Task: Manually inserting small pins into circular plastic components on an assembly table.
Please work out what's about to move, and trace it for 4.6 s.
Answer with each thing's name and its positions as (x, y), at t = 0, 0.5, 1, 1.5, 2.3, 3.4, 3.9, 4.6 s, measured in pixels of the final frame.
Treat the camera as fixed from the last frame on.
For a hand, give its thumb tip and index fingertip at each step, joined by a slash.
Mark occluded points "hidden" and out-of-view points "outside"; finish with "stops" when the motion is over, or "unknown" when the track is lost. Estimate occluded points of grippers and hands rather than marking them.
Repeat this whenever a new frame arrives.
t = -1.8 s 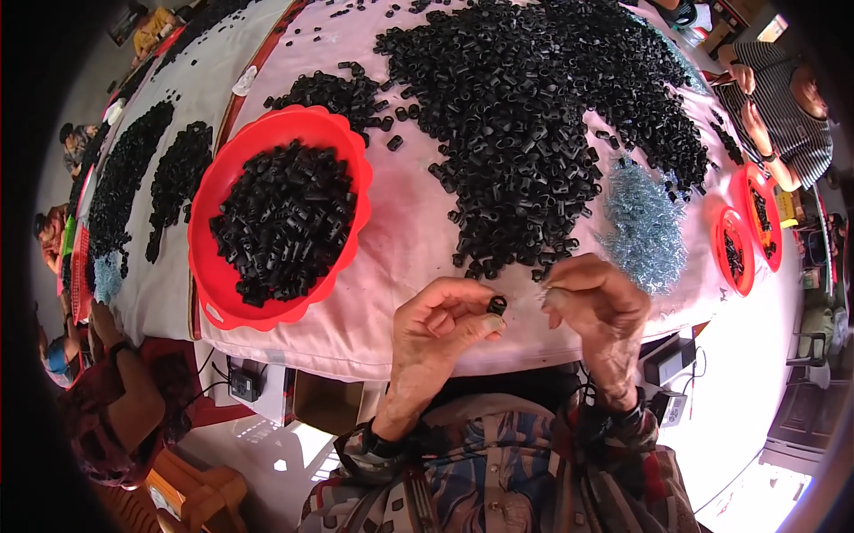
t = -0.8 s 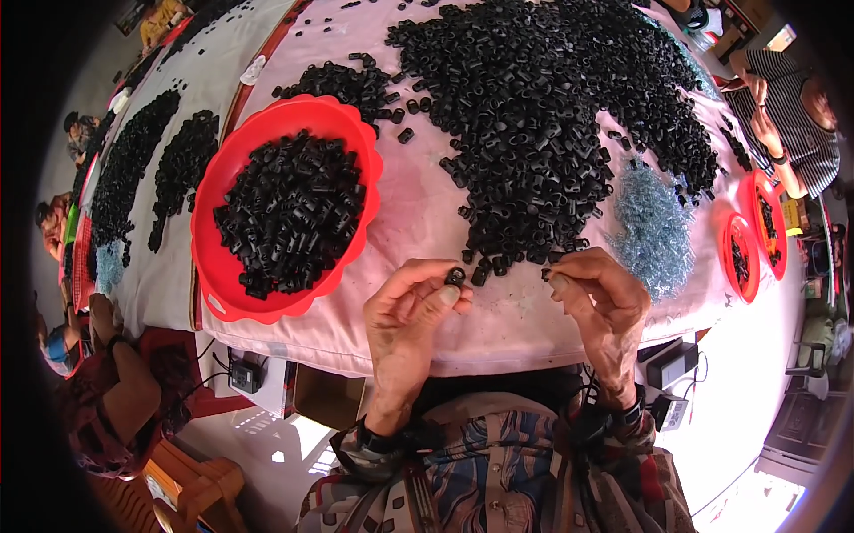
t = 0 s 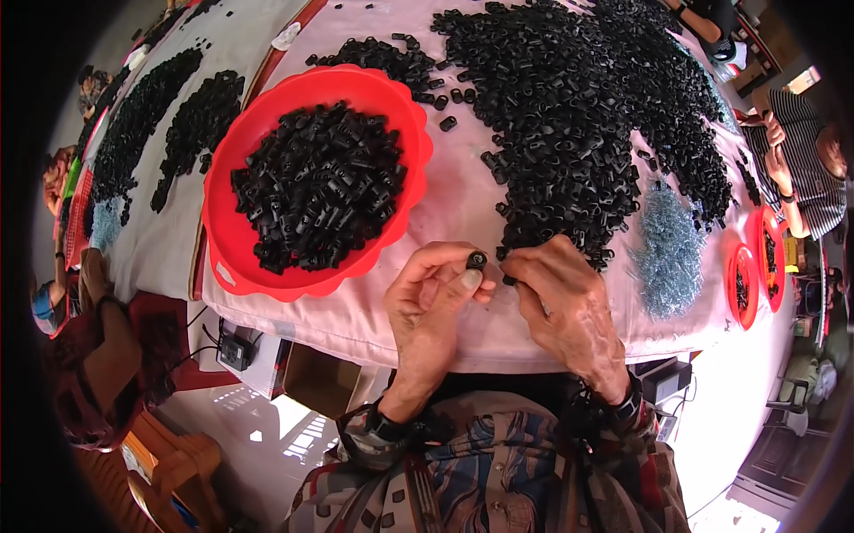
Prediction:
black round plastic housing: (476, 261) (478, 260) (479, 260) (522, 291) (550, 293) (544, 292) stops
small black plastic insert: (508, 280) (522, 282) (537, 285) (552, 287) (562, 284) (551, 287) (546, 284) (543, 286)
left hand: (472, 276)/(469, 249) (475, 277)/(472, 251) (479, 277)/(476, 251) (512, 303)/(514, 279) (541, 306)/(549, 283) (538, 304)/(544, 284) (533, 296)/(539, 279) (532, 293)/(536, 283)
right hand: (528, 285)/(516, 271) (515, 266)/(510, 251) (517, 269)/(518, 261) (555, 296)/(565, 279) (567, 299)/(573, 289) (553, 295)/(557, 276) (534, 318)/(557, 277) (535, 311)/(556, 268)

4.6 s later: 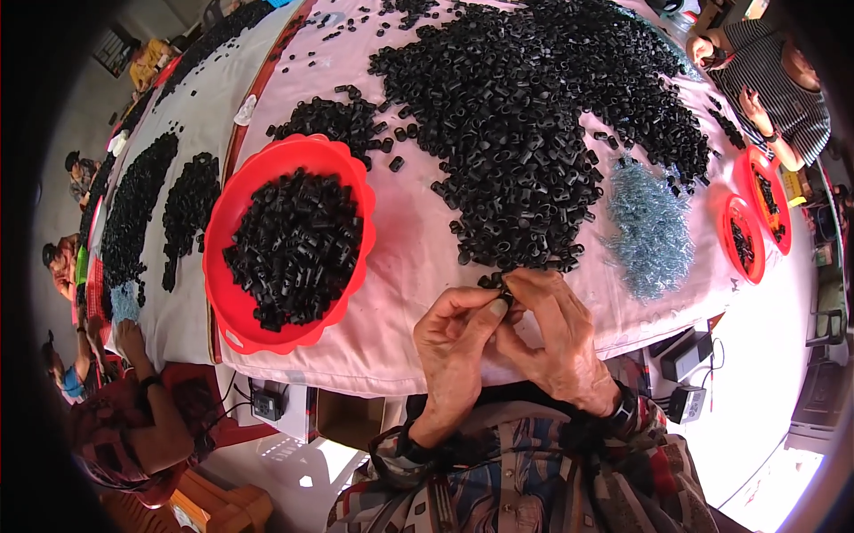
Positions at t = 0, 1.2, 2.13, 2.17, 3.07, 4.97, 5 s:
black round plastic housing: hidden hidden (459, 294) (461, 295) (458, 299) (444, 279) (444, 280)
left hand: (499, 306)/(500, 296) (319, 286)/(307, 265) (459, 306)/(464, 281) (460, 306)/(465, 283) (459, 309)/(456, 287) (442, 295)/(439, 270) (440, 293)/(437, 270)
right hand: (509, 321)/(513, 278) (538, 311)/(541, 300) (619, 268)/(619, 257) (624, 267)/(625, 255) (608, 251)/(602, 235) (521, 292)/(512, 281) (515, 292)/(503, 280)

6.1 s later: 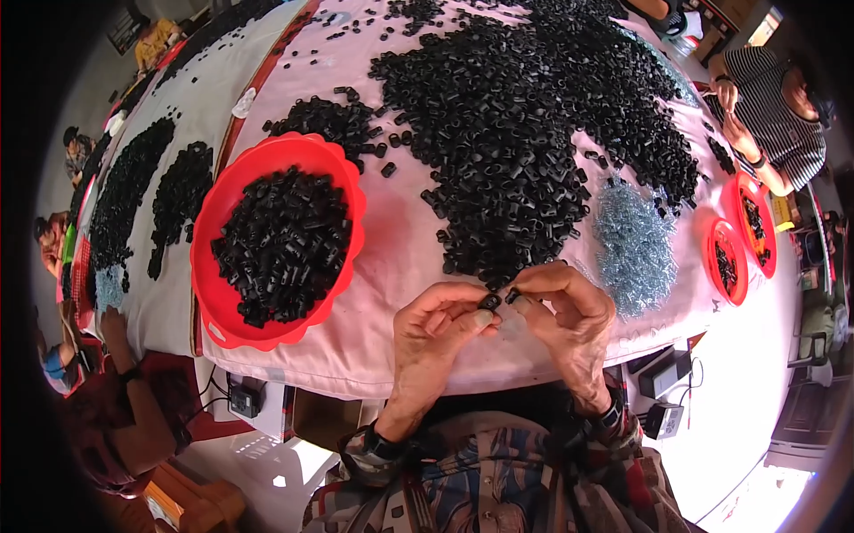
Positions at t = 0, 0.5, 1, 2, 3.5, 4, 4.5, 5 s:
small black plastic insert: (512, 294) (515, 297) (511, 300) (507, 300) (501, 305) (497, 303) hidden hidden
left hand: (484, 316)/(483, 294) (497, 319)/(497, 295) (496, 320)/(498, 298) (498, 319)/(500, 298) (489, 320)/(493, 306) (488, 318)/(488, 305) (286, 279)/(273, 270) (484, 315)/(482, 297)
right hand: (519, 305)/(522, 290) (522, 306)/(527, 291) (519, 307)/(525, 299) (514, 307)/(521, 299) (500, 330)/(511, 297) (498, 338)/(514, 306) (553, 303)/(552, 309) (596, 282)/(601, 272)

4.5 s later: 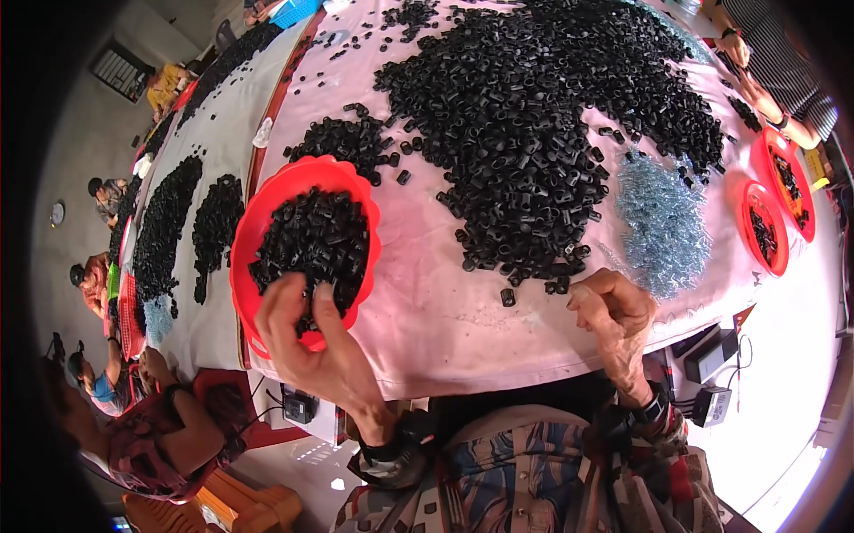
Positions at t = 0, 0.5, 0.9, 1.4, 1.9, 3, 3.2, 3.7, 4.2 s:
black round plastic housing: (507, 297) (507, 299) (492, 298) (503, 302) (522, 305) (526, 308) (523, 308) (480, 289) (482, 289)
small metal pin: hidden hidden hidden hidden (544, 295) (532, 302) (526, 306) (482, 288) (484, 288)
left hand: (312, 291)/(298, 285) (511, 309)/(505, 291) (498, 309)/(490, 286) (505, 319)/(497, 292) (521, 319)/(523, 290) (517, 320)/(517, 302) (517, 319)/(515, 303) (473, 301)/(472, 278) (474, 304)/(472, 282)
right hand: (577, 291)/(577, 297) (622, 265)/(624, 254) (574, 262)/(579, 245) (574, 254)/(577, 249) (553, 297)/(555, 286) (548, 304)/(545, 295) (541, 310)/(537, 298) (563, 294)/(561, 287) (528, 295)/(529, 290)

